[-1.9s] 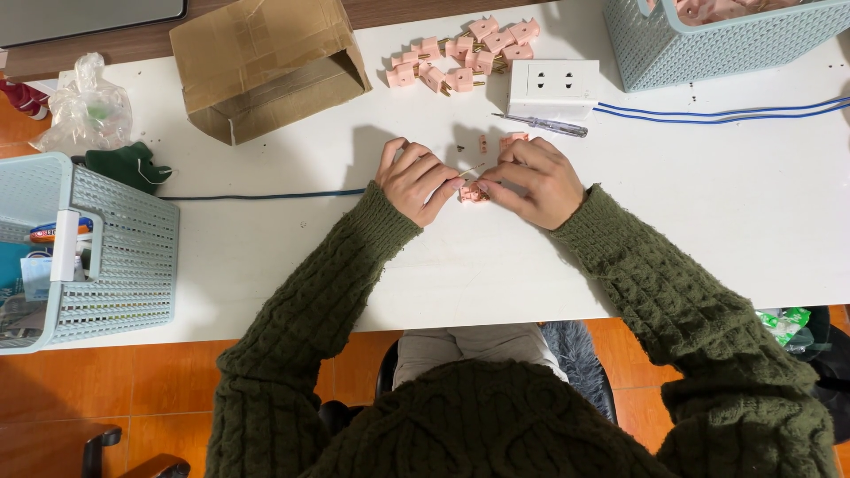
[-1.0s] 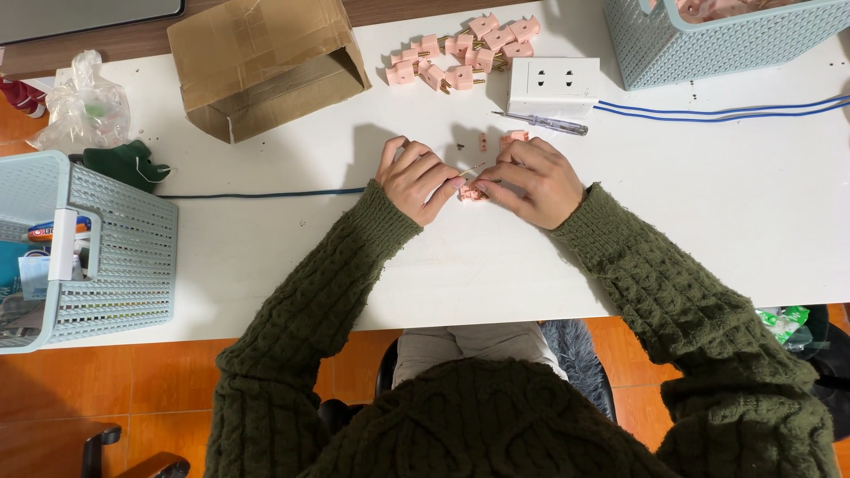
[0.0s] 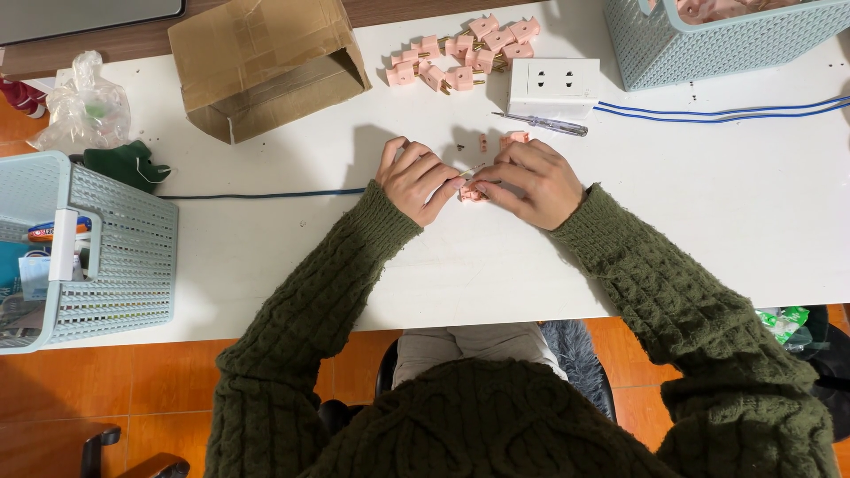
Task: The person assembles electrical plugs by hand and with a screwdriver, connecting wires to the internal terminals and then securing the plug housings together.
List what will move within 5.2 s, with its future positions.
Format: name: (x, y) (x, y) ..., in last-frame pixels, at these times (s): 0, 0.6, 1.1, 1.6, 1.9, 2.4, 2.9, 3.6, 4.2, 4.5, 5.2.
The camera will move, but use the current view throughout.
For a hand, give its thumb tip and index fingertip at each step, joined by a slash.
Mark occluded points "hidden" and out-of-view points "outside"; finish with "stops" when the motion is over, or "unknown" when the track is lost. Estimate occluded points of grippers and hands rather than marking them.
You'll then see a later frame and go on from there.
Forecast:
blue electrical cable: (305, 194) (305, 193) (307, 194) (310, 193) (310, 196) (309, 196) (314, 196) (316, 193) stops
brass plug pin: hidden hidden (487, 184) (488, 177) (478, 176) (471, 178) (492, 159) (484, 166) (482, 173) stops
left hand: (461, 180)/(454, 178) (455, 173)/(447, 174) (469, 199)/(443, 182) (472, 196)/(449, 187) (459, 179)/(443, 185) (461, 173)/(441, 184) (446, 164)/(427, 186) (459, 172)/(437, 191) (458, 174)/(430, 195) (459, 175)/(434, 196) (470, 209)/(462, 172)
right hand: (476, 186)/(480, 178) (483, 183)/(488, 168) (492, 183)/(499, 175) (488, 182)/(497, 172) (479, 180)/(485, 174) (472, 182)/(471, 176) (489, 163)/(491, 157) (483, 166)/(482, 160) (484, 176)/(481, 163) (484, 178)/(481, 167) (479, 184)/(478, 175)

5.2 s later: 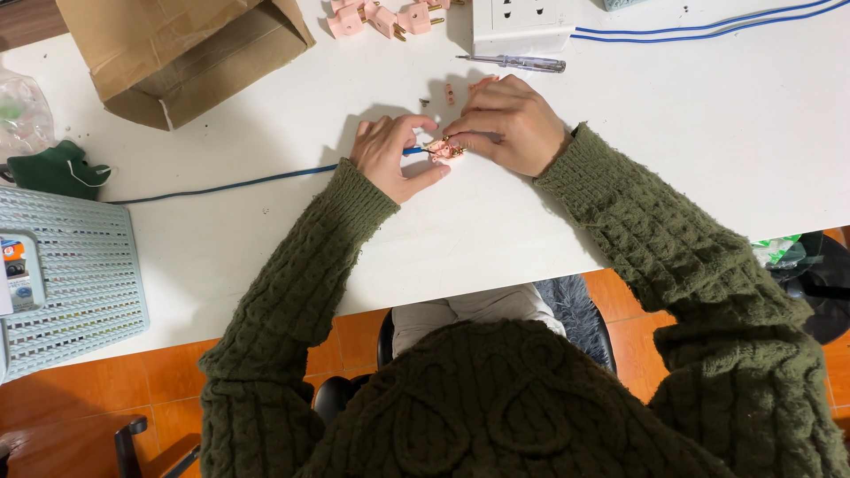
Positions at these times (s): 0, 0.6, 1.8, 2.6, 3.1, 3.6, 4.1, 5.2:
left hand: (445, 172)/(431, 131) (432, 158)/(435, 136) (435, 156)/(446, 138) (414, 155)/(432, 139) (412, 151)/(436, 145) (413, 151)/(438, 144) (434, 166)/(433, 146) (431, 161)/(442, 141)
right hand: (450, 143)/(447, 133) (454, 143)/(452, 133) (464, 136)/(460, 136) (468, 134)/(461, 133) (466, 136)/(462, 134) (467, 136)/(462, 134) (467, 137)/(459, 136) (539, 58)/(538, 41)

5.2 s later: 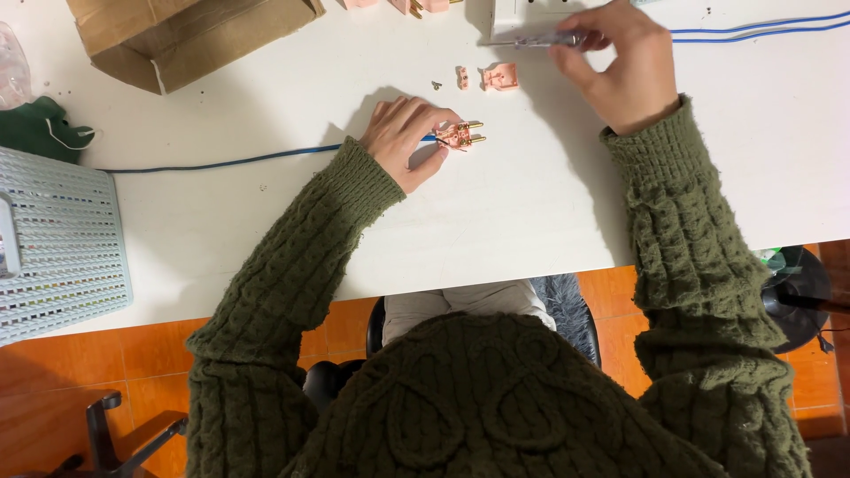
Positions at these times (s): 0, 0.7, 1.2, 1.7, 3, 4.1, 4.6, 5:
clear-handled tester screwdriver: (538, 40) (486, 90) (488, 91) (482, 95) (474, 95) stops
left hand: (441, 147)/(454, 127) (450, 140)/(443, 129) (451, 138)/(438, 137) (447, 134)/(439, 140) (449, 132)/(446, 141) stops
right hand: (562, 48)/(562, 29) (506, 87)/(491, 58) (509, 88)/(492, 60) (506, 88)/(481, 62) (481, 92)/(472, 69) (475, 93)/(465, 69) (467, 103)/(456, 73) (476, 96)/(459, 71)

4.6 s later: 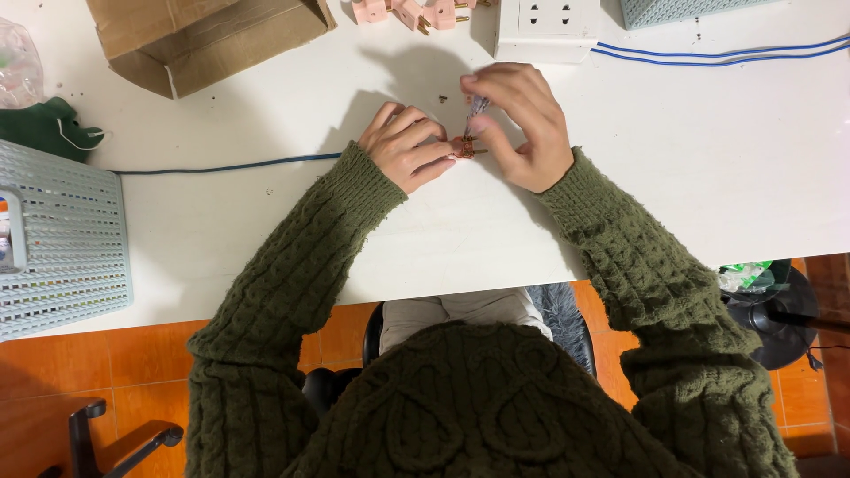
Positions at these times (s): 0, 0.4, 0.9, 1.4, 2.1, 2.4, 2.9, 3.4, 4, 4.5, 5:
clear-handled tester screwdriver: (475, 112) (477, 113) (477, 116) (471, 116) (476, 116) (472, 119) (477, 113) (489, 110) (557, 70) (546, 82) (546, 82)
right hand: (475, 115)/(464, 87) (483, 109)/(467, 85) (466, 119)/(468, 100) (476, 114)/(467, 91) (468, 117)/(469, 96) (479, 112)/(466, 88) (467, 118)/(473, 96) (467, 121)/(480, 95) (568, 76)/(586, 70) (514, 109)/(514, 108) (478, 153)/(481, 141)

